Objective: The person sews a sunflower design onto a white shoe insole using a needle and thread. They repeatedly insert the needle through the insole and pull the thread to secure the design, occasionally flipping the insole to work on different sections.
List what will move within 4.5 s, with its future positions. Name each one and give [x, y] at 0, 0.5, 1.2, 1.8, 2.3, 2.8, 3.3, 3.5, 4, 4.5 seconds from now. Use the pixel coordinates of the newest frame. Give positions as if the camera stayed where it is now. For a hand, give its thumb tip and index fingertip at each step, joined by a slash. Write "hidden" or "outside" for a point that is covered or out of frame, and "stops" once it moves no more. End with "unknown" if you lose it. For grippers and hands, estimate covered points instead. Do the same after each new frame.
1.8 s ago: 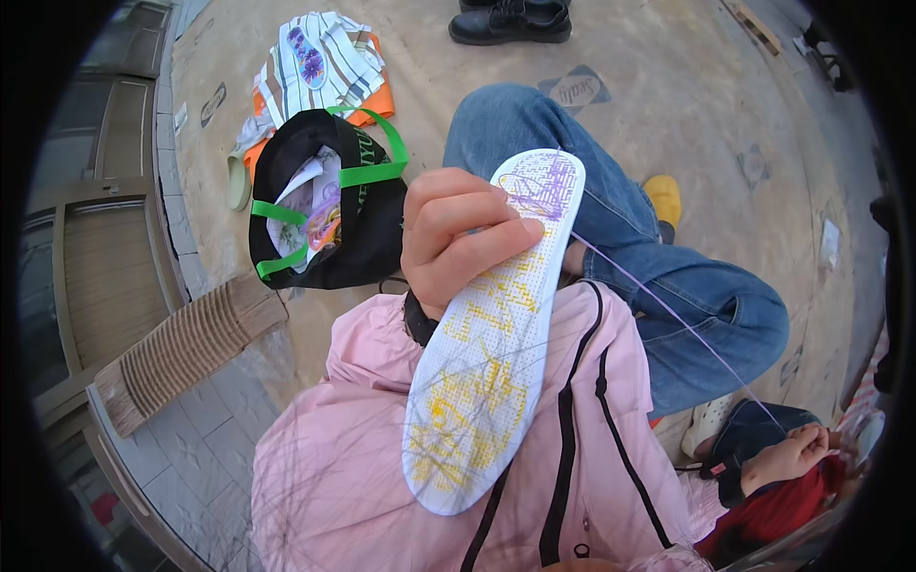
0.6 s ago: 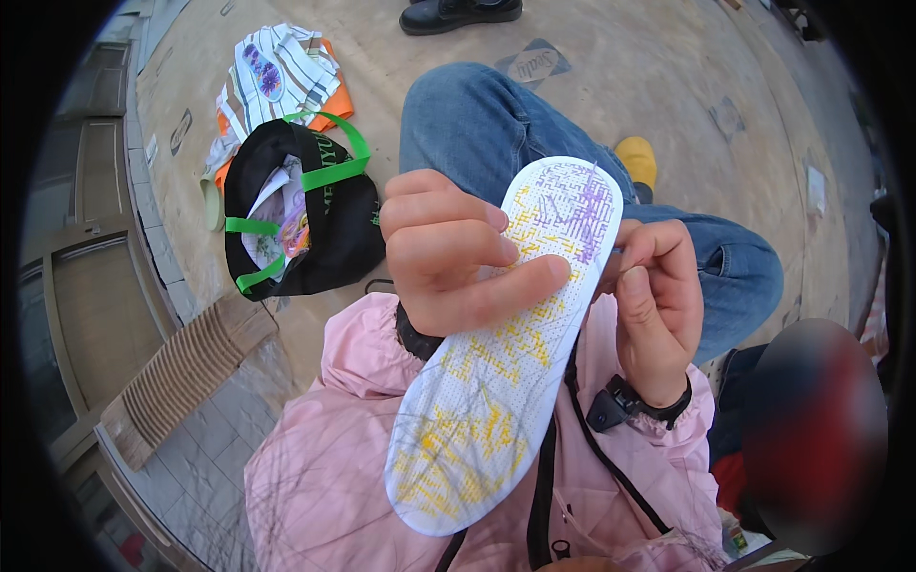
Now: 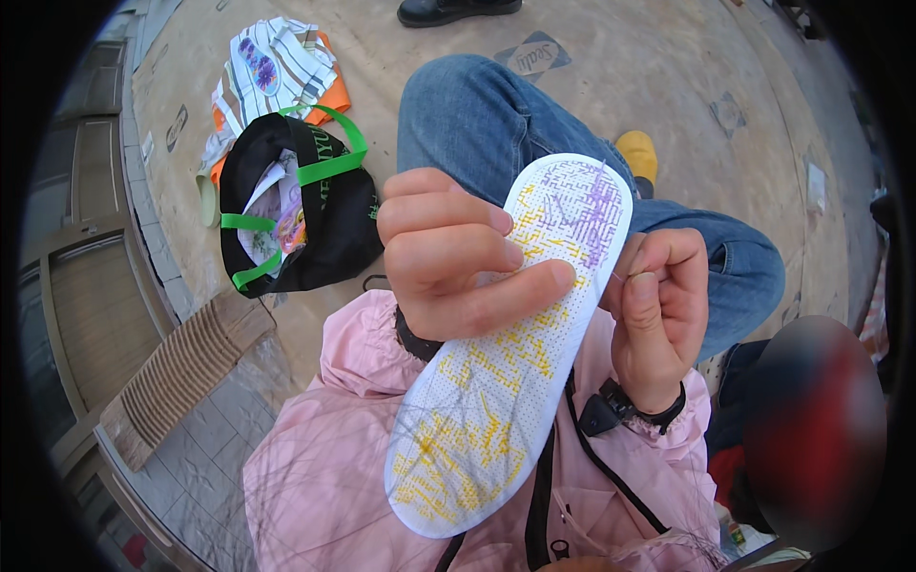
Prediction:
sunflower embroidered insole: [508, 346] [384, 201] [430, 152] [450, 146] [426, 110] [402, 318] [459, 122] [489, 99] [430, 79] [403, 81]
needle with purple thread: [633, 272] [609, 274] [592, 258] [589, 242] [587, 234] [582, 232] [585, 218] [586, 213] [672, 218] [677, 228]
left hand: [565, 266]/[574, 279] [569, 250]/[541, 199] [577, 259]/[548, 183] [578, 246]/[562, 195] [557, 223]/[545, 189] [565, 242]/[544, 212] [561, 244]/[552, 216] [563, 244]/[558, 218] [495, 171]/[506, 164] [459, 147]/[481, 148]
right hand: [640, 279]/[638, 262] [632, 272]/[632, 259] [603, 267]/[615, 253] [600, 253]/[610, 238] [576, 260]/[609, 228] [594, 228]/[591, 222] [587, 218]/[574, 223] [619, 185]/[600, 191] [833, 256]/[825, 263] [870, 313]/[865, 311]

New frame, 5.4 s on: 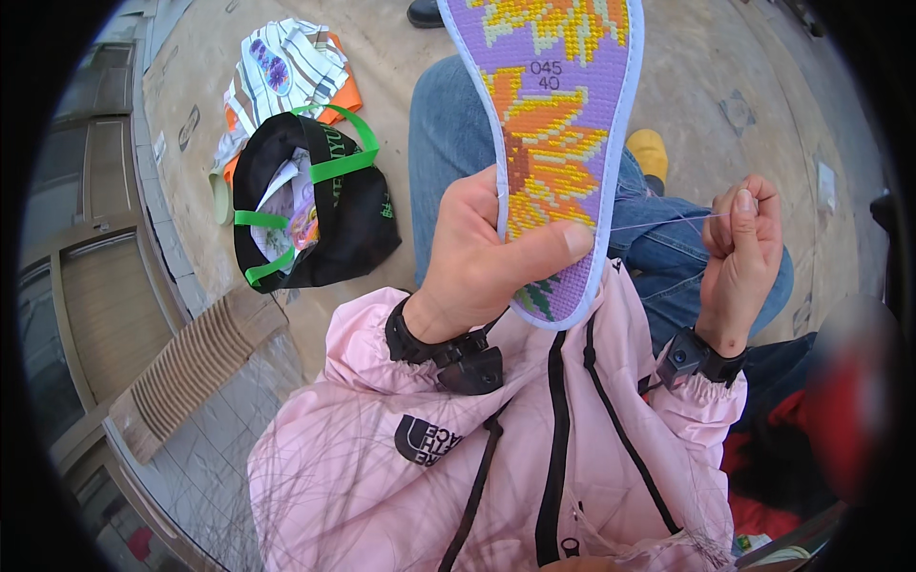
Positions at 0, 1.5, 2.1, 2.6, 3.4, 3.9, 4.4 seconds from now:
sunflower embroidered insole: [551, 122] [576, 147] [574, 147] [582, 150] [580, 146] [586, 154] [584, 155]
needle with purple thread: [687, 219] [627, 255] hidden hidden hidden hidden hidden
left hand: [580, 232]/[582, 189] [587, 250]/[602, 208] [589, 252]/[607, 214] [599, 259]/[613, 215] [601, 262]/[604, 210] stops
right hand: [744, 191]/[739, 182] [612, 255]/[624, 244] [608, 259]/[622, 254] [607, 262]/[623, 257] [612, 256]/[628, 256] [615, 255]/[627, 256] [607, 263]/[616, 263]

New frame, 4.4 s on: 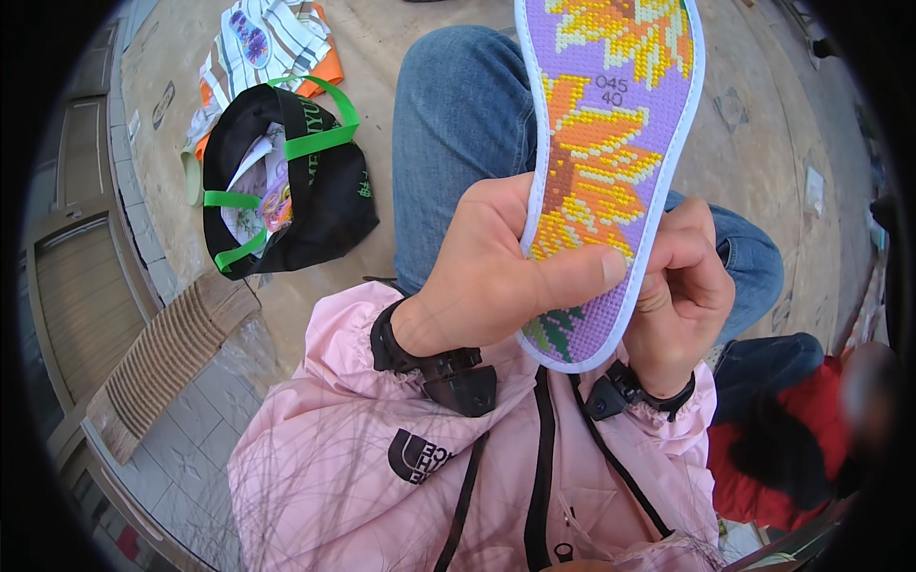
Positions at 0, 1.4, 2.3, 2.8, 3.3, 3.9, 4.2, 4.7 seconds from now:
sunflower embroidered insole: [607, 143] [578, 95] [521, 17] [281, 33] [235, 79] [369, 211] [374, 137] [519, 67]
needle with purple thread: hidden hidden [660, 229] [647, 208] [638, 196] [579, 265] [574, 249] [568, 230]
left hand: [618, 268]/[622, 212] [610, 228]/[612, 186] [546, 129]/[535, 97] [345, 81]/[334, 70] [349, 104]/[341, 95] [559, 260]/[546, 253] [561, 251]/[549, 229] [573, 222]/[581, 167]
right hand: [621, 263]/[629, 263] [627, 220]/[641, 218] [781, 310]/[766, 301] unknown

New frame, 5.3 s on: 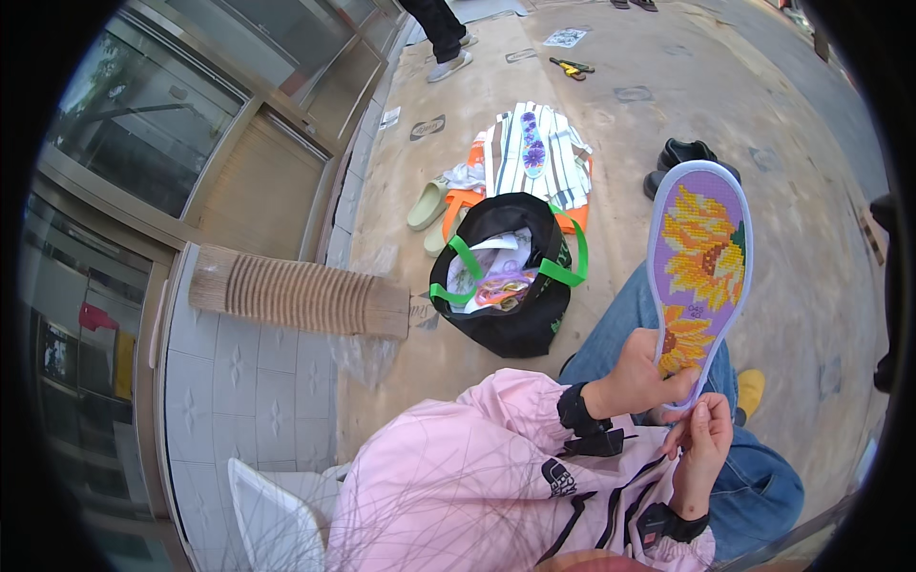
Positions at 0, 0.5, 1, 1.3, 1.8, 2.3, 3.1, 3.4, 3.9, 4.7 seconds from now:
sunflower embroidered insole: [697, 286] [706, 290] [576, 247] [555, 239] [550, 229] [661, 289] [713, 386] [712, 388] [712, 399] [729, 407]
needle with purple thread: [684, 408] [697, 420] [658, 410] [643, 419] [670, 423] [695, 426] [706, 418] [705, 414] [703, 412] [696, 409]
left hand: [690, 373]/[699, 356] [687, 345]/[690, 324] [644, 307]/[647, 296] [629, 290]/[634, 278] [608, 276]/[607, 260] [674, 353]/[680, 338] [692, 390]/[717, 405] [689, 390]/[715, 403] [697, 397]/[723, 410] [695, 388]/[701, 389]
right hand: [706, 404]/[698, 410] [707, 450]/[704, 455] [653, 511]/[648, 515] [648, 535]/[635, 527] [643, 537]/[628, 532] [717, 441]/[721, 433] [703, 435]/[718, 420] [703, 433]/[715, 416] [705, 432]/[714, 418] [693, 438]/[709, 413]

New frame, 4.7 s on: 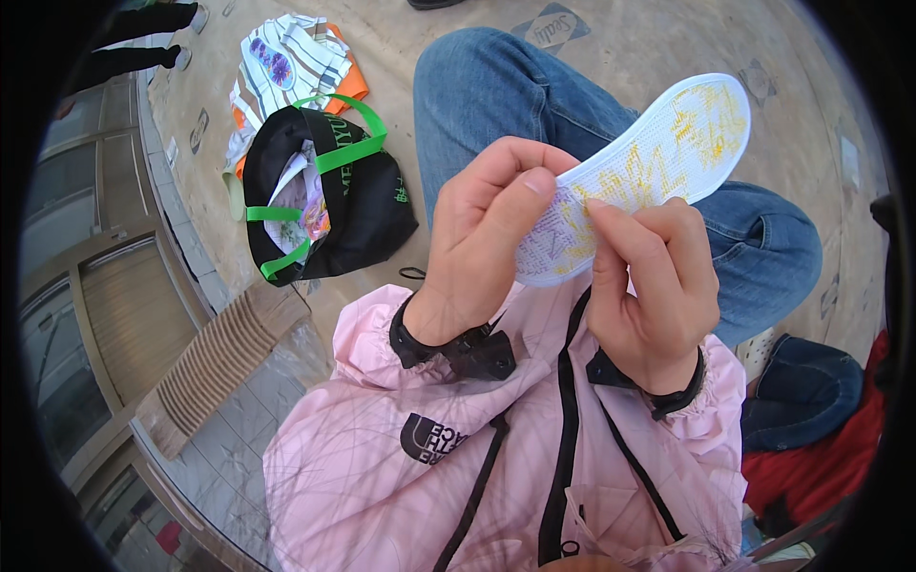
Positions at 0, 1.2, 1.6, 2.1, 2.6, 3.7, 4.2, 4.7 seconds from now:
sunflower embroidered insole: [637, 174] [629, 163] [620, 162] [620, 165] [620, 174] [618, 167] [623, 162] [630, 156]
needle with purple thread: [584, 203] [582, 205] [575, 208] [580, 206] [589, 215] [603, 205] [597, 196] hidden
left hand: [551, 180]/[571, 170] [546, 204]/[512, 150] [548, 207]/[511, 160] [538, 193]/[560, 175] [560, 203]/[571, 187] [568, 203]/[574, 182] [581, 207]/[578, 181] [594, 214]/[595, 192]
right hand: [612, 243]/[606, 203] [611, 256]/[598, 204] [604, 254]/[594, 209] [601, 212]/[611, 212] [609, 215]/[618, 217] [624, 199]/[631, 210] [614, 200]/[624, 205] [611, 198]/[620, 195]

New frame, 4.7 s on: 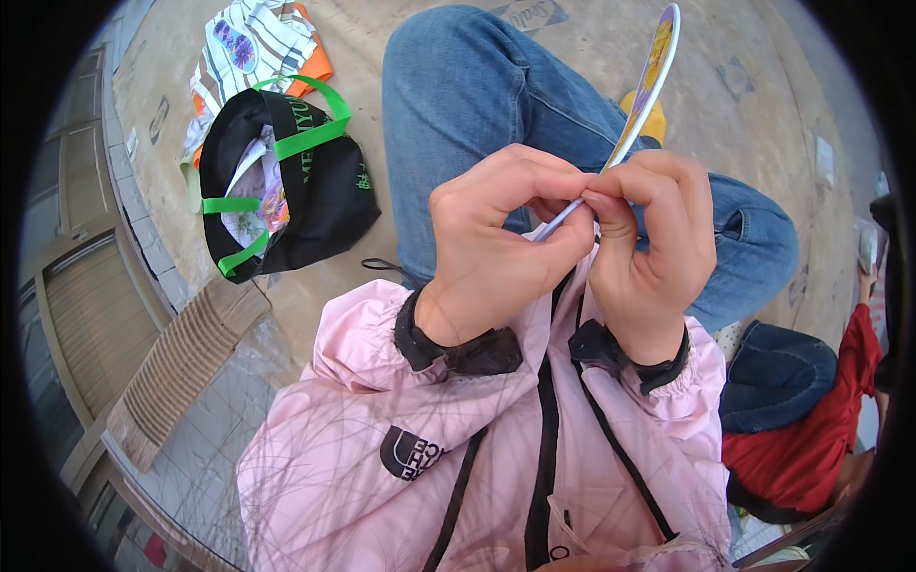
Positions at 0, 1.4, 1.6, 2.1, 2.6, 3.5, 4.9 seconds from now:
sunflower embroidered insole: [623, 146] [534, 109] [576, 143] [604, 197] [607, 193] [602, 192] [722, 161]
needle with purple thread: hidden [686, 195] [686, 194] [628, 168] [696, 163] [697, 176] hidden
left hand: [580, 205]/[584, 182] [473, 111]/[467, 100] [520, 137]/[515, 121] [573, 182]/[566, 167] [548, 176]/[546, 155] [539, 178]/[536, 150] [636, 242]/[662, 174]

